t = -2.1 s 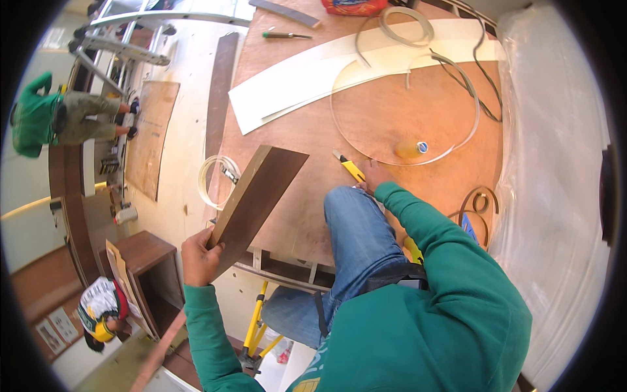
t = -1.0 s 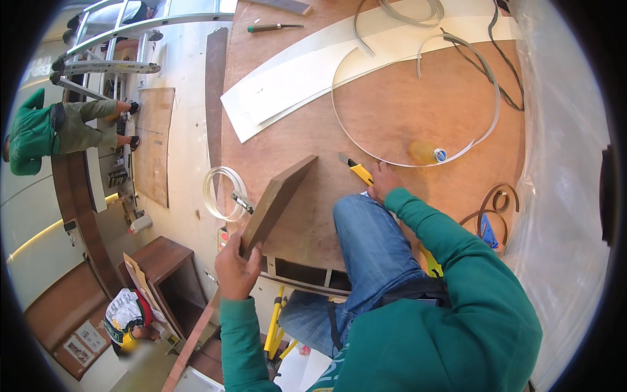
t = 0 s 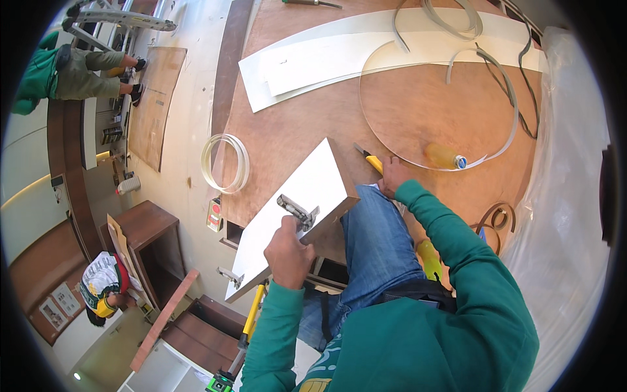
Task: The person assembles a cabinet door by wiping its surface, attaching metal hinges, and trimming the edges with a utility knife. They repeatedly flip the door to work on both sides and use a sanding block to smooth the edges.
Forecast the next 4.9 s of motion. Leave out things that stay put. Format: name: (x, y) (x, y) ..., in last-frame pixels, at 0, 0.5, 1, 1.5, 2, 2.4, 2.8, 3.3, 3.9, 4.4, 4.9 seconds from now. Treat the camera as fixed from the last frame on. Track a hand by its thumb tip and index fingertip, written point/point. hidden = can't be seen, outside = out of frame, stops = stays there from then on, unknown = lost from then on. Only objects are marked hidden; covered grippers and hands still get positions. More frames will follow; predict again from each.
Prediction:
brown and white cabinet door with hinges: (294, 211) (282, 173) (274, 224) (281, 243) (283, 235) (293, 228) (238, 233) (197, 215) (185, 213) (208, 191) (184, 198)
yellow utility knife: (372, 161) (376, 156) (374, 167) (371, 180) (368, 197) stops
left hand: (303, 238)/(296, 225) (273, 187)/(252, 181) (305, 214)/(292, 202) (247, 288)/(229, 294) (243, 292)/(241, 291) (251, 284)/(255, 276) (240, 328)/(233, 316) (238, 356)/(220, 339) (210, 356)/(190, 314) (212, 330)/(199, 302) (200, 361)/(180, 333)
right hand: (383, 181)/(388, 165) (380, 170)/(388, 162) (365, 150)/(364, 161) (355, 158)/(351, 161) (356, 138)/(353, 143) (372, 140)/(371, 147) (350, 151)/(347, 154) (312, 85)/(296, 104) (372, 47)/(322, 39) (377, 62)/(327, 54) (333, 99)/(308, 107)

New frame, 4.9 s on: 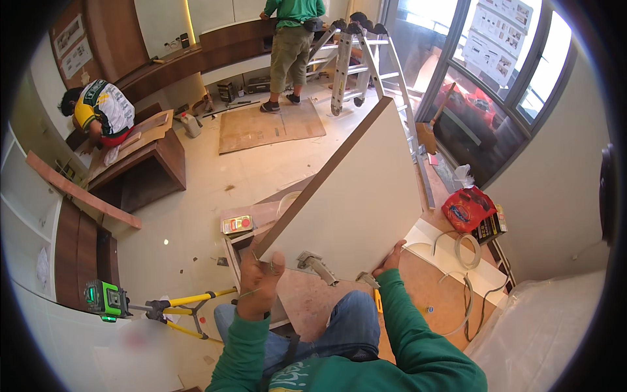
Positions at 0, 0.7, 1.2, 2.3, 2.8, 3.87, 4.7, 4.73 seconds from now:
brown and white cabinet door with hinges: (351, 201) (368, 201) (390, 222) (350, 248) (350, 253) (369, 254) stops
yellow utility knife: (378, 299) hidden hidden (371, 292) (375, 291) (358, 272) (357, 278) (357, 279)
left hand: (283, 256)/(275, 230) (341, 259)/(347, 216) (376, 207)/(345, 158) (346, 241)/(339, 221) (342, 251)/(338, 234) (370, 250)/(371, 239) stops
right hand: (407, 240)/(383, 236) (355, 232)/(333, 230) (352, 261)/(335, 263) (366, 303)/(376, 297) (370, 297)/(375, 296) (356, 283)/(357, 281) (358, 287)/(358, 287) (358, 288)/(358, 288)

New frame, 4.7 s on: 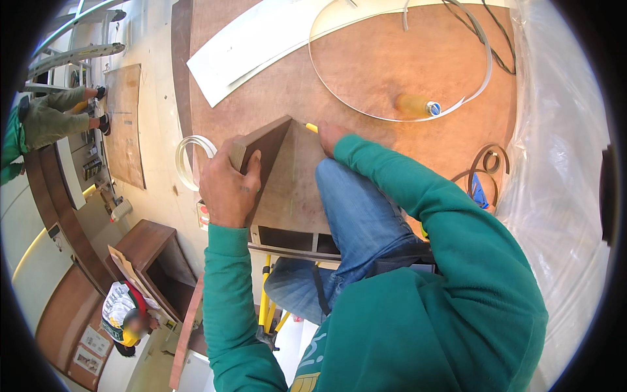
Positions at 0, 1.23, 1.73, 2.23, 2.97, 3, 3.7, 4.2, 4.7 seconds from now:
brown and white cabinet door with hinges: (264, 157) (220, 216) (209, 229) (191, 272) (182, 273) (183, 274) (157, 342) (143, 356) (159, 339)
yellow utility knife: (312, 128) hidden hidden hidden hidden hidden (326, 134) stops
left hand: (257, 156)/(242, 144) (225, 252)/(202, 242) (205, 259)/(184, 248) (173, 303)/(163, 295) (169, 303)/(156, 296) (170, 303)/(156, 297) (158, 391)/(142, 384) (149, 384)/(143, 384) (154, 367)/(150, 366)
right hand: (324, 137)/(325, 133) (291, 111)/(292, 108) (299, 112)/(298, 109) (306, 109)/(307, 105) (167, 95)/(172, 92) (167, 96)/(173, 91) (146, 279)/(150, 241) (93, 320)/(85, 253) (104, 302)/(102, 237)

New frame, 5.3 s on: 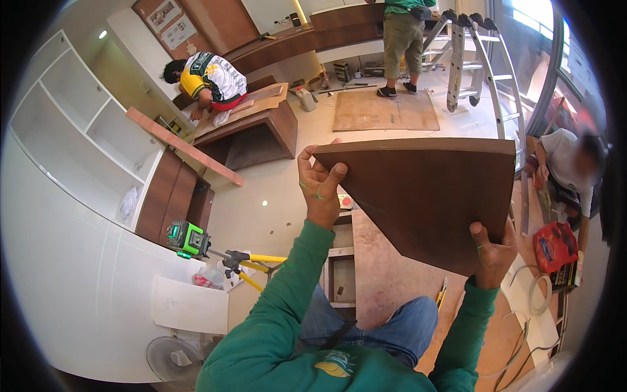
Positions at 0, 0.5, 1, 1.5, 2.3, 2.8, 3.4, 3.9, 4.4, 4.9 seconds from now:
brown and white cabinet door with hinges: (426, 196) (420, 217) (451, 249) (425, 256) (431, 261) (453, 270) stops
yellow utility knife: (441, 294) (441, 294) (441, 294) (444, 293) (437, 299) (434, 289) (430, 287) stops
left hand: (342, 163)/(317, 145) (423, 126)/(411, 106) (397, 270)/(411, 248) (400, 248)/(403, 243) (409, 256)/(415, 247) (450, 269)/(457, 254) (447, 267)/(448, 260) stops
right hand: (472, 219)/(485, 213) (419, 255)/(419, 244) (436, 247)/(427, 252) (437, 294)/(443, 299) (432, 305)/(438, 305) (433, 295)/(434, 297) (432, 295)/(430, 296) (433, 300)/(431, 300) (431, 295)/(431, 297) (429, 301)/(431, 301)

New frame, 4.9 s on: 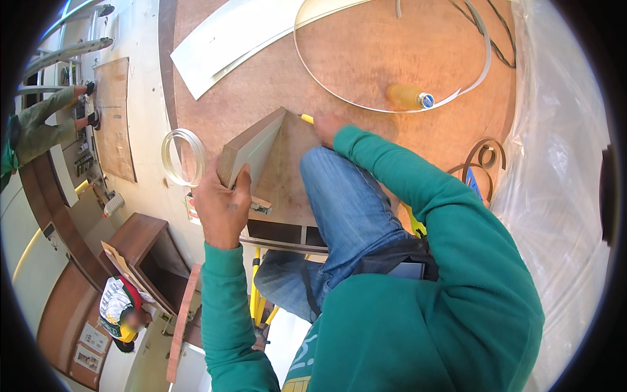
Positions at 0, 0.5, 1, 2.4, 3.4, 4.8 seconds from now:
brown and white cabinet door with hinges: (252, 154) (246, 163) (240, 171) (188, 296) (225, 218) (240, 184)
yellow utility knife: (308, 119) (328, 110) (310, 100) (290, 125) (255, 169) (319, 130)
left hand: (245, 170)/(234, 156) (234, 184)/(223, 172) (233, 165)/(220, 154) (204, 297)/(200, 291) (236, 313)/(217, 289) (238, 198)/(211, 205)
right hand: (320, 128)/(322, 122) (328, 116)/(333, 111) (297, 111)/(309, 109) (274, 145)/(282, 136) (230, 148)/(239, 159) (320, 134)/(330, 131)

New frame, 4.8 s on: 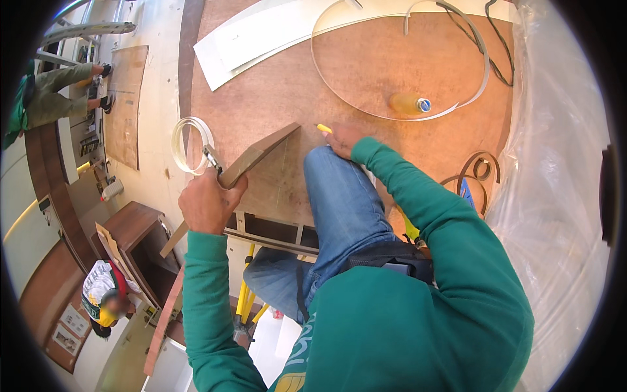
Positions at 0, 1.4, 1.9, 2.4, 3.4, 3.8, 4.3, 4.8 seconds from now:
brown and white cabinet door with hinges: (247, 167) (260, 165) (259, 169) (258, 198) (259, 204) (271, 204) (279, 202) (226, 190)
yellow utility knife: (324, 129) (313, 134) (325, 140) (317, 111) (314, 111) (307, 119) (305, 116) (252, 91)
left hand: (243, 179)/(216, 183) (254, 182)/(256, 160) (256, 184)/(258, 162) (286, 223)/(294, 191) (296, 222)/(297, 195) (313, 215)/(315, 198) (208, 235)/(225, 238) (182, 260)/(191, 248)
right hand: (325, 135)/(334, 134) (314, 139)/(323, 143) (325, 146)/(334, 150) (316, 120)/(322, 114) (299, 123)/(318, 122) (300, 149)/(314, 134) (303, 145)/(315, 131) (233, 130)/(256, 108)

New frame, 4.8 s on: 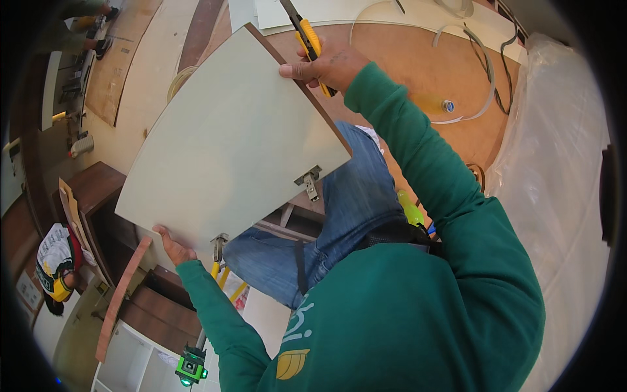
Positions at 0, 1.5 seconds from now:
brown and white cabinet door with hinges: (233, 147) (256, 131)
left hand: (155, 227)/(165, 215) (214, 186)/(174, 159)
right hand: (282, 73)/(301, 64) (313, 58)/(312, 53)

